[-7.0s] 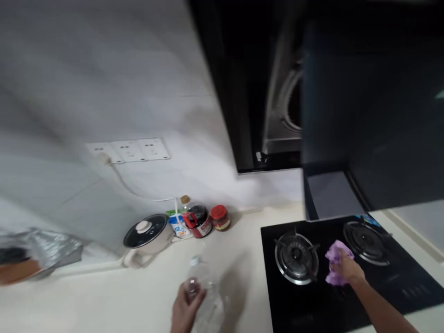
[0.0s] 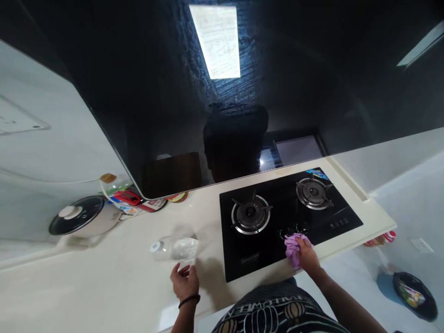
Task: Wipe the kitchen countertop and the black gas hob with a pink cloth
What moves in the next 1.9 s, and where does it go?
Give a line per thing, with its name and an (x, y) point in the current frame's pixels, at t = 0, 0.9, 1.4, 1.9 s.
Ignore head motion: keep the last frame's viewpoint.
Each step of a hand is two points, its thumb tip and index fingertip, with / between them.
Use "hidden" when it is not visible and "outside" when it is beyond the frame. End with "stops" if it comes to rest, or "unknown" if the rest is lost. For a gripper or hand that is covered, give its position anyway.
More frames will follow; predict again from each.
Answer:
pink cloth: (296, 248) (318, 231) (333, 219) (327, 225)
left hand: (192, 264)/(180, 263) (189, 276)/(175, 276) (224, 279)/(208, 283) (250, 269)/(239, 267)
right hand: (297, 251)/(291, 238) (320, 230)/(313, 222) (335, 218)/(327, 209) (329, 225)/(321, 216)

